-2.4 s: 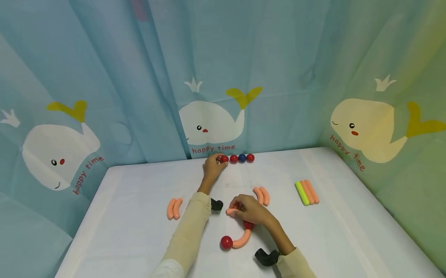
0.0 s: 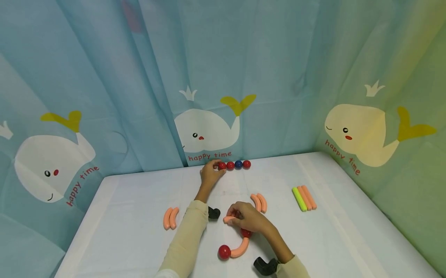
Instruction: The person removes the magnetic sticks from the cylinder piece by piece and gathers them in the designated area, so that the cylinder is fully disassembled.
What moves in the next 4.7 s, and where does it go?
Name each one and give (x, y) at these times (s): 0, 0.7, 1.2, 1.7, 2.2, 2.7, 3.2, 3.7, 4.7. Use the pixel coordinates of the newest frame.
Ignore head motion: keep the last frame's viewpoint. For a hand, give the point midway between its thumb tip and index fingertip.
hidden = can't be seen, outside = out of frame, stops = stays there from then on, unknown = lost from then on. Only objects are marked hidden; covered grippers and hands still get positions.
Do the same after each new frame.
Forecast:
curved pink magnetic stick: (231, 219) (231, 218) (227, 217) (228, 217) (226, 217) (220, 216) (217, 216) stops
red magnetic ball: (247, 232) (247, 232) (242, 227) (241, 226) (240, 225) (234, 218) (230, 215) stops
curved pink magnetic stick: (241, 249) (241, 249) (239, 243) (239, 245) (239, 244) (237, 237) (238, 231) stops
red magnetic ball: (224, 252) (224, 252) (223, 249) (223, 249) (224, 250) (226, 245) (232, 244) (235, 243) (236, 242)
left hand: (232, 165) (228, 166) (228, 184) (225, 206) (222, 211) (221, 211) (223, 213) stops
right hand: (237, 220) (237, 219) (236, 215) (244, 223) (248, 225) (242, 218) (237, 213) stops

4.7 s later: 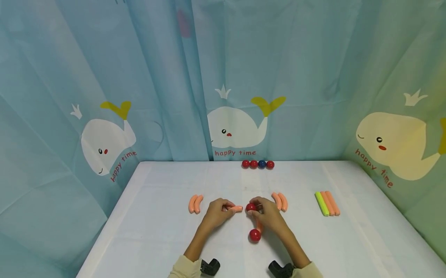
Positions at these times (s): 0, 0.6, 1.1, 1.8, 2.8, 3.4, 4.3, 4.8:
curved pink magnetic stick: (236, 208) (223, 194) (186, 190) (185, 196) (187, 202) stops
red magnetic ball: (251, 208) (251, 208) (251, 208) (251, 208) (251, 208) (251, 208) (244, 211) (241, 213)
curved pink magnetic stick: (259, 225) (259, 226) (259, 226) (258, 226) (258, 226) (258, 227) (255, 217) (252, 216)
left hand: (244, 210) (233, 193) (196, 191) (191, 197) (194, 198) (198, 190) (249, 209) (251, 212)

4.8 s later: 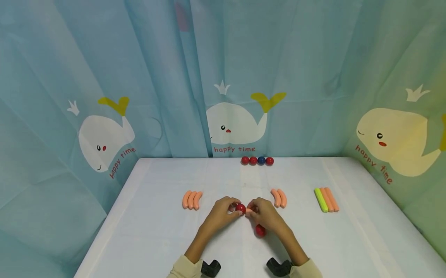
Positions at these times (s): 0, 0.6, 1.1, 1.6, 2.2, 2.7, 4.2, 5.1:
red magnetic ball: (240, 209) (240, 209) (240, 209) (235, 198) (234, 169) (236, 161) stops
left hand: (250, 208) (251, 209) (251, 209) (245, 198) (244, 169) (246, 162) (245, 162) (240, 167)

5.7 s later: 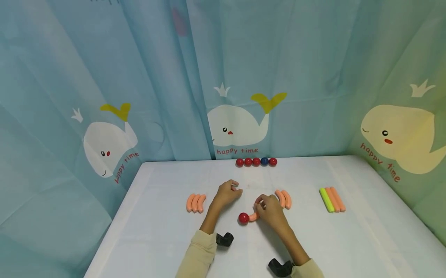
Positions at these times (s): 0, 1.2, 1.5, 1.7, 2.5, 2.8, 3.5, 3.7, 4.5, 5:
red magnetic ball: (243, 219) (242, 207) (242, 207) (241, 206) (242, 206) (242, 205) (236, 200) (236, 200) (229, 171) (231, 164)
left hand: (249, 188) (249, 199) (252, 203) (253, 204) (254, 205) (253, 203) (247, 199) (248, 199) (240, 170) (241, 163)

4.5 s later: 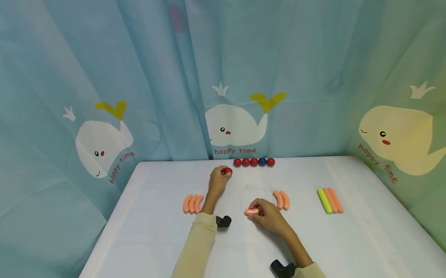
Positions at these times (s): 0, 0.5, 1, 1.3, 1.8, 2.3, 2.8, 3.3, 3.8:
curved pink magnetic stick: (252, 211) (252, 211) (252, 210) (253, 208) (257, 203) (257, 203) (260, 201) (261, 201) (263, 197)
right hand: (257, 213) (257, 213) (257, 213) (258, 210) (264, 204) (266, 203) (272, 204) (271, 202) (274, 200)

